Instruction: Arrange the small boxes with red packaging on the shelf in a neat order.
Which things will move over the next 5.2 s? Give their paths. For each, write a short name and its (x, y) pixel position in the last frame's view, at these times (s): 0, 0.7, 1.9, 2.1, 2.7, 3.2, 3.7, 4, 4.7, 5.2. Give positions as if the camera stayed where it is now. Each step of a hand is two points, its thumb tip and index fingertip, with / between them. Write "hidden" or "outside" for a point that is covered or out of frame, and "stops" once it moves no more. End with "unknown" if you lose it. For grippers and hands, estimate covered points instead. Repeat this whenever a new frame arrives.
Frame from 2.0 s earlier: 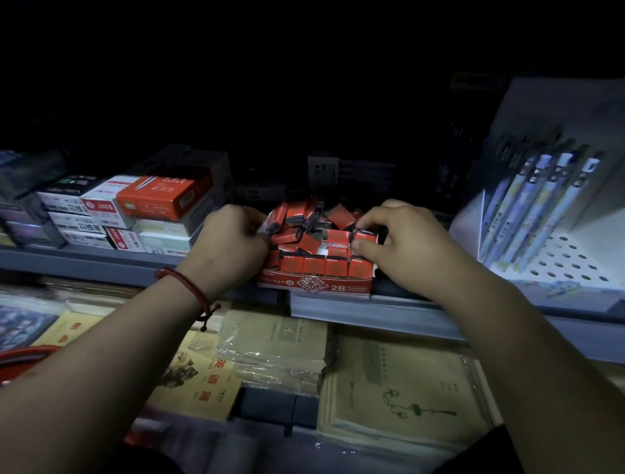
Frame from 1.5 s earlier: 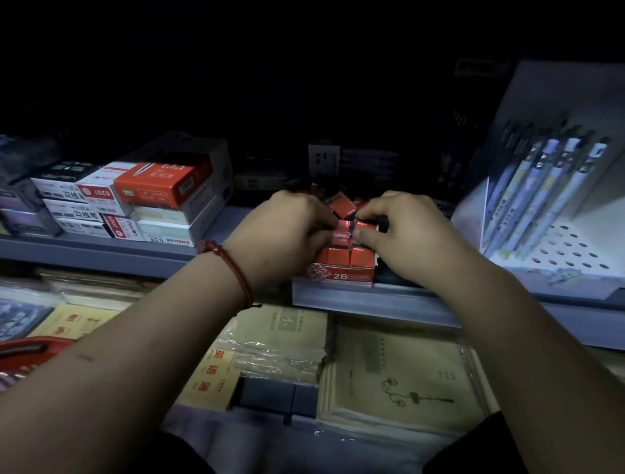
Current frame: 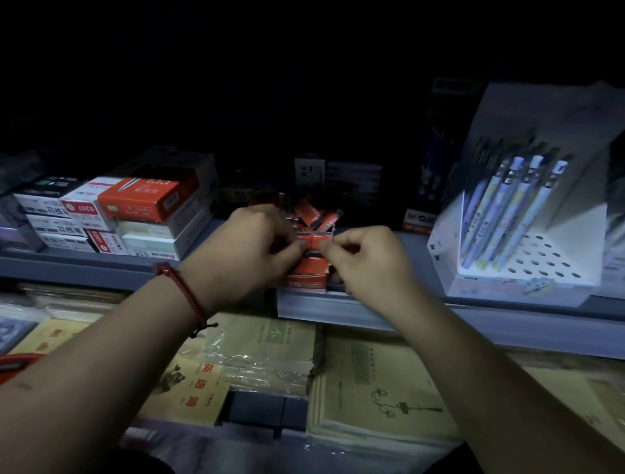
red 2B eraser display box: (283, 257) (248, 249) (241, 247) (242, 247) (236, 252) (247, 257) (250, 247) (260, 249) (299, 259) (301, 262)
small red eraser: hidden hidden (334, 229) (343, 232) (362, 246) stops
left hand: (307, 240)/(296, 251) (279, 219)/(268, 228) (241, 235)/(232, 230) (239, 240)/(225, 218) (240, 248)/(224, 228) (232, 239)/(236, 225) (246, 231)/(249, 225) (252, 241)/(257, 231) (268, 238)/(280, 232) (251, 235)/(267, 233)
right hand: (322, 240)/(326, 257) (328, 233)/(335, 210) (343, 228)/(352, 215) (354, 231)/(358, 223) (271, 254)/(262, 250) (279, 254)/(295, 267) (279, 234)/(289, 246) (294, 242)/(308, 253) (298, 236)/(300, 232) (288, 240)/(286, 218)

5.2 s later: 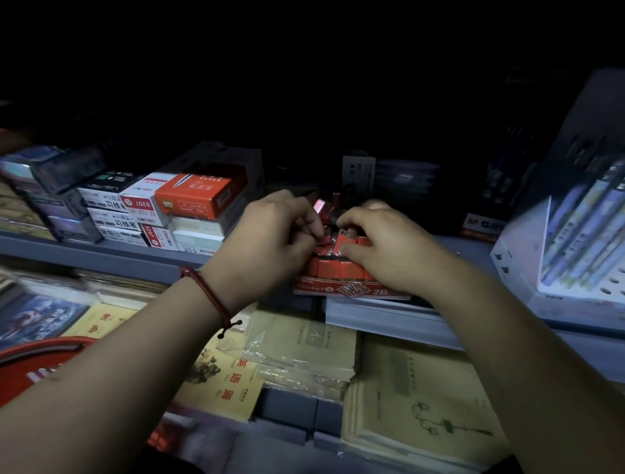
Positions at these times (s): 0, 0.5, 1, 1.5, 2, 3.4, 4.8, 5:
small red eraser: (346, 242) (347, 224) (349, 242) (347, 250) (348, 250) hidden hidden hidden
small red eraser: hidden hidden hidden hidden hidden (325, 246) (327, 240) (326, 233)
left hand: (301, 236)/(318, 235) (327, 233)/(330, 227) (335, 242)/(336, 232) (288, 233)/(305, 238) (282, 239)/(303, 245) (281, 239)/(314, 234) (332, 235)/(321, 247) (327, 227)/(321, 239)
right hand: (338, 243)/(335, 219) (350, 216)/(373, 226) (341, 242)/(348, 230) (346, 240)/(351, 251) (372, 239)/(364, 244) (331, 241)/(325, 229) (351, 240)/(332, 222) (348, 238)/(335, 215)

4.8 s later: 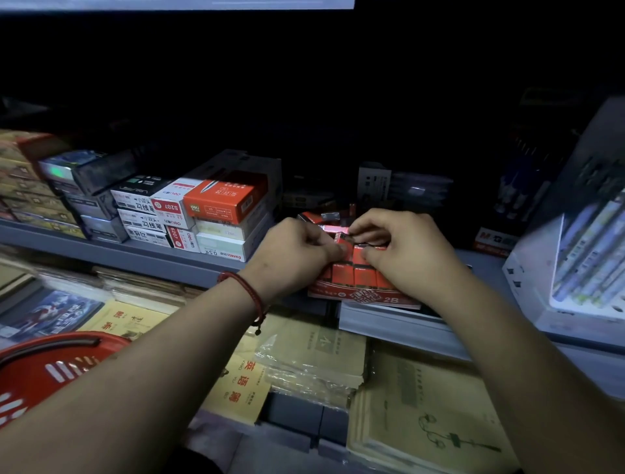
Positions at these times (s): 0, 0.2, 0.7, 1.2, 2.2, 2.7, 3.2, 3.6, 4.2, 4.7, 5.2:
small red eraser: (343, 248) (342, 242) (332, 223) (355, 244) (363, 242) (360, 241) (351, 242) (350, 240) (344, 251) (344, 251) hidden
small red eraser: hidden hidden hidden hidden (340, 247) (336, 230) (328, 227) (325, 244) hidden hidden hidden
left hand: (348, 243)/(336, 255) (344, 236)/(337, 247) (328, 222)/(337, 219) (343, 241)/(336, 231) (343, 247)/(335, 240) (344, 229)/(336, 228) (323, 223)/(320, 212) (332, 232)/(338, 226) (325, 240)/(325, 243) (328, 245)/(328, 239) (341, 251)/(320, 260)
right hand: (366, 249)/(348, 231) (363, 247)/(351, 224) (360, 245)/(351, 230) (355, 236)/(352, 221) (370, 235)/(369, 226) (366, 233)/(367, 224) (354, 233)/(361, 227) (353, 231)/(366, 227) (346, 242)/(347, 241) (348, 245)/(351, 245) (338, 236)/(355, 247)

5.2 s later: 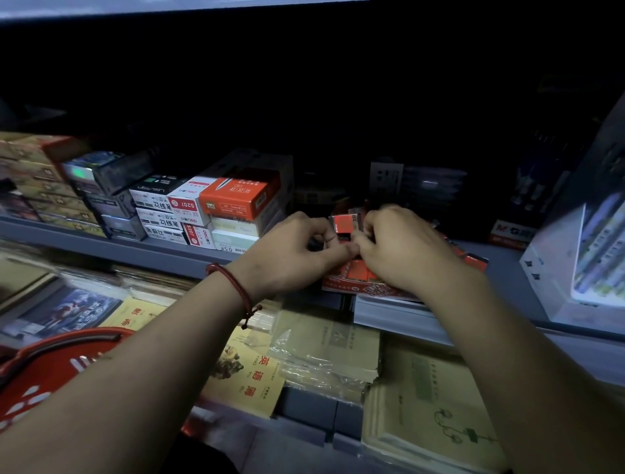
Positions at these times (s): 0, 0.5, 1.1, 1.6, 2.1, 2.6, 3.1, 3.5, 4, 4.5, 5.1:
small red eraser: (345, 224) (348, 233) (351, 228) (343, 235) (341, 236) (338, 239) (342, 242) hidden hidden hidden hidden
small red eraser: hidden hidden hidden hidden (357, 224) (357, 228) (372, 233) (356, 244) stops
small red eraser: hidden hidden hidden hidden hidden hidden hidden hidden hidden (314, 226) (342, 206)
left hand: (355, 245)/(333, 255) (349, 251)/(332, 254) (335, 229)/(331, 221) (337, 215)/(339, 223) (337, 227)/(338, 221) (347, 233)/(335, 233) (345, 237)/(342, 235) (339, 235)/(341, 231) (335, 230)/(336, 224) (323, 227)/(310, 224) (351, 208)/(345, 204)
right hand: (351, 230)/(368, 242) (349, 237)/(356, 238) (363, 215)/(360, 214) (349, 232)/(356, 238) (360, 227)/(360, 201) (361, 236)/(356, 208) (377, 224)/(381, 218) (359, 233)/(359, 242) (390, 225)/(387, 215) (442, 245)/(458, 222) (464, 274)/(470, 233)

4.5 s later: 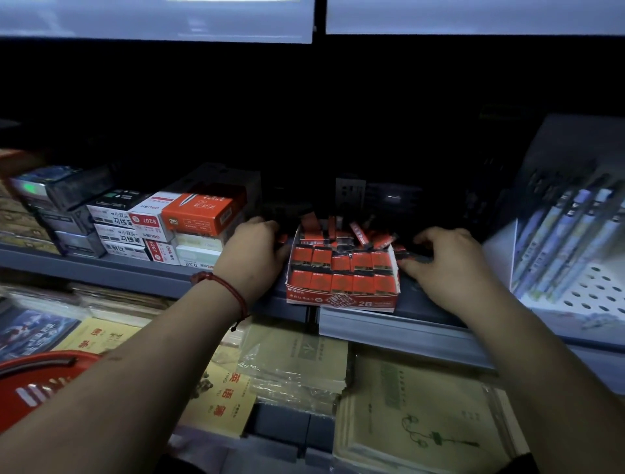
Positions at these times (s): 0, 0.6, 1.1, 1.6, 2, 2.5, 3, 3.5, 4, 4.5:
small red eraser: hidden (433, 274) (394, 247) (350, 251) (339, 258) (340, 260) (340, 260) (340, 260) hidden hidden
small red eraser: (281, 239) (306, 221) (330, 245) (313, 245) (310, 247) (313, 248) (323, 247) (327, 250) (329, 247) (324, 240)
left hand: (289, 241)/(278, 238) (314, 223)/(308, 219) (340, 246)/(331, 228) (317, 234)/(319, 230) (315, 233)/(317, 229) (318, 236)/(320, 233) (326, 233)/(325, 229) (326, 232)/(327, 233) (324, 227)/(327, 226) (316, 225)/(323, 222)
right hand: (401, 256)/(415, 235) (420, 284)/(426, 244) (379, 261)/(391, 214) (342, 264)/(348, 255) (348, 259)/(335, 252) (378, 251)/(359, 252) (370, 255)/(356, 257) (400, 251)/(377, 256) (414, 241)/(394, 236) (400, 254)/(388, 258)

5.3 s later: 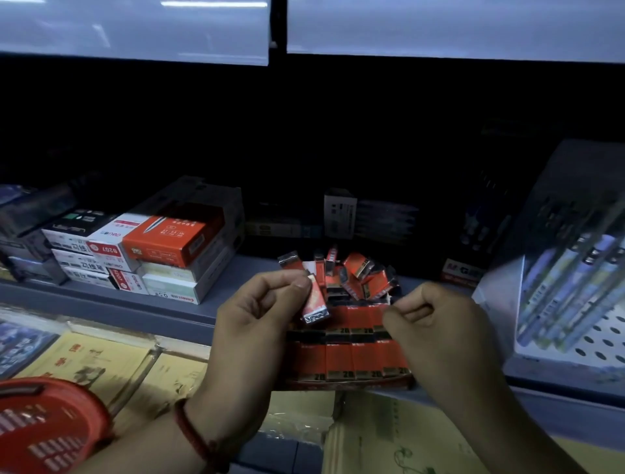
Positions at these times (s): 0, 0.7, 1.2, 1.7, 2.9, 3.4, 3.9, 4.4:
small red eraser: (312, 300) (330, 290) (299, 262) (269, 272) (301, 342) stops
small red eraser: hidden hidden hidden hidden hidden hidden (339, 288) (341, 320)
left hand: (305, 285)/(314, 282) (323, 273)/(323, 268) (287, 254)/(297, 250) (253, 260)/(262, 256) (292, 320)/(292, 321) (287, 301)/(271, 277) (287, 299)/(279, 270) (307, 277)/(295, 290)
right hand: (385, 309)/(393, 321) (384, 297)/(395, 309) (337, 266)/(331, 259) (297, 280)/(284, 236) (319, 305)/(315, 306) (295, 287)/(277, 275) (326, 271)/(319, 268) (325, 305)/(329, 310)

